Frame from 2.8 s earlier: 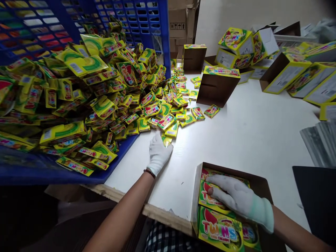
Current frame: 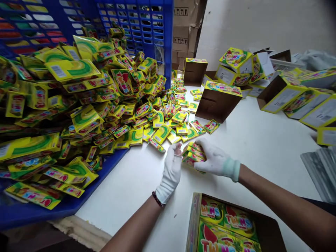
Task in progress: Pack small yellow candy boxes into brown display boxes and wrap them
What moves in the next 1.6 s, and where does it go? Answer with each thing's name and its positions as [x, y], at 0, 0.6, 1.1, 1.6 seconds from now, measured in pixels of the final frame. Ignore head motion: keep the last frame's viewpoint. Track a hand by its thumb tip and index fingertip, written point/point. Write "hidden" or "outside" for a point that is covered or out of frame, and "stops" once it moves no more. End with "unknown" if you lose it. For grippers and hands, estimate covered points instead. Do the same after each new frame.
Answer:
stack of yellow candy boxes: [193, 154] [193, 161] [246, 184] [225, 227]
left hand: [182, 151]/[183, 147] [191, 156]/[189, 147] [221, 229]/[224, 225] outside
right hand: [192, 163]/[192, 147] [191, 174]/[188, 150] [248, 189]/[225, 158] [236, 235]/[216, 198]

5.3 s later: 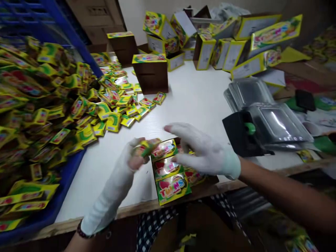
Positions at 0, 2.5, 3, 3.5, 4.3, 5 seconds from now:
stack of yellow candy boxes: hidden hidden [168, 133] [192, 162] [191, 165] [191, 165]
stack of yellow candy boxes: hidden hidden hidden hidden [165, 134] [192, 148]
left hand: [139, 154]/[144, 139] [122, 125]/[111, 117] [171, 148]/[172, 139] [133, 126]/[129, 120] [152, 133]/[169, 129] [183, 165]/[177, 145]
right hand: [173, 158]/[163, 138] [198, 187]/[186, 177] [177, 135]/[174, 132] [183, 158]/[177, 153] [178, 129]/[173, 105] [198, 146]/[193, 145]

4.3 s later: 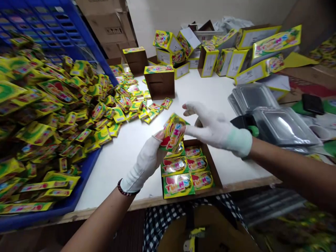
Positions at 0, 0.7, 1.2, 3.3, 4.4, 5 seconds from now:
stack of yellow candy boxes: [174, 132] [198, 149] [190, 151] [194, 151] stops
stack of yellow candy boxes: hidden hidden hidden [159, 113] [167, 121] [192, 130]
left hand: [164, 130]/[178, 129] [189, 162]/[184, 145] [189, 163]/[182, 145] [145, 121]/[149, 120] [161, 116]/[162, 113] [185, 170]/[179, 146]
right hand: [185, 128]/[181, 108] [203, 146]/[198, 145] [195, 152]/[192, 149] [159, 114]/[156, 114] [165, 128]/[163, 113] [193, 126]/[183, 127]

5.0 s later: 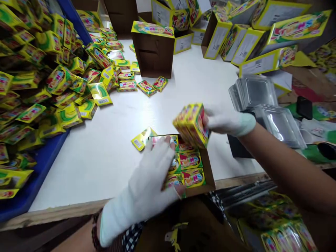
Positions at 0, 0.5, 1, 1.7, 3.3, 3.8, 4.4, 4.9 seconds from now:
stack of yellow candy boxes: [192, 125] [200, 181] [200, 182] [202, 183] [199, 181] stops
small yellow candy box: [100, 94] [100, 94] [100, 94] [100, 94] [100, 94] [114, 85] [188, 144] [181, 144]
left hand: [179, 176]/[173, 143] [182, 198]/[177, 164] [182, 196]/[179, 167] [181, 196]/[179, 165] [114, 112]/[110, 108] [121, 95]/[120, 90] [176, 153]/[174, 136] [174, 156]/[174, 138]
right hand: [197, 121]/[181, 119] [195, 183]/[184, 172] [196, 182]/[188, 171] [201, 179]/[194, 173] [190, 162]/[185, 160] [185, 146]/[183, 144] [192, 141]/[189, 141] [190, 149]/[184, 146]

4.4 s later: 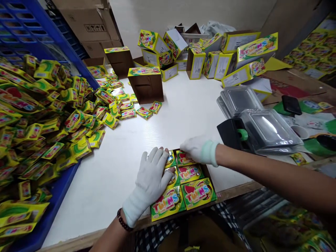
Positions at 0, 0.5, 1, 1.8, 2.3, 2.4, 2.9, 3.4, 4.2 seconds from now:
brown display box of candy: [181, 183] [181, 183] [181, 183] [174, 181] [175, 178] [176, 178] [177, 181] [179, 177] [180, 182]
small yellow candy box: [144, 113] [144, 113] [139, 108] [128, 145] [135, 153] stops
small yellow candy box: [155, 107] [155, 107] [154, 105] [152, 140] [150, 144] [150, 144] [150, 144] [150, 144] hidden
left hand: [173, 168]/[171, 152] [172, 170]/[170, 153] [156, 113]/[153, 108] [151, 148]/[150, 140] [179, 161]/[176, 148] [179, 162]/[176, 148] [178, 160]/[180, 153] [208, 176]/[201, 165] unknown
right hand: [187, 154]/[186, 154] [187, 162]/[183, 160] [182, 169]/[177, 163] [187, 173]/[181, 160] [186, 161]/[185, 154] [186, 162]/[185, 154] [188, 181]/[182, 171] [197, 148]/[193, 142] [190, 135]/[186, 130]

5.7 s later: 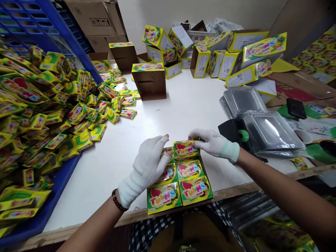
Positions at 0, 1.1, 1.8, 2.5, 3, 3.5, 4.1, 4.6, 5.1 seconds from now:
small yellow candy box: hidden hidden hidden hidden [83, 138] [92, 142] [186, 168] stops
small yellow candy box: hidden hidden hidden hidden [101, 131] [101, 131] [101, 131] [119, 130] [183, 153]
left hand: [171, 153]/[171, 138] [190, 172]/[189, 161] [200, 165]/[201, 156] [202, 169]/[203, 159] [104, 149]/[95, 142] [90, 145]/[90, 143] [134, 143]/[131, 135] [120, 134]/[117, 130] [169, 143]/[166, 138]
right hand: [192, 143]/[188, 142] [191, 154]/[190, 154] [195, 142]/[193, 149] [197, 142]/[194, 148] [186, 146]/[184, 149] [188, 145]/[185, 142] [190, 159]/[186, 161] [189, 163]/[184, 154] [185, 142]/[181, 142]

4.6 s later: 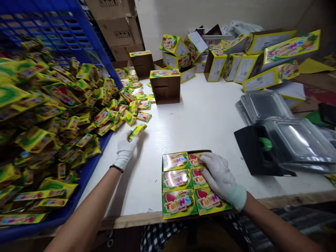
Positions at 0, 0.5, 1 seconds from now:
small yellow candy box: [138, 131] [205, 160] [192, 154]
left hand: [138, 135]/[134, 131] [186, 146]/[182, 141] [188, 159]/[185, 148]
right hand: [205, 168]/[200, 159] [202, 147]/[197, 146] [198, 152]/[192, 146]

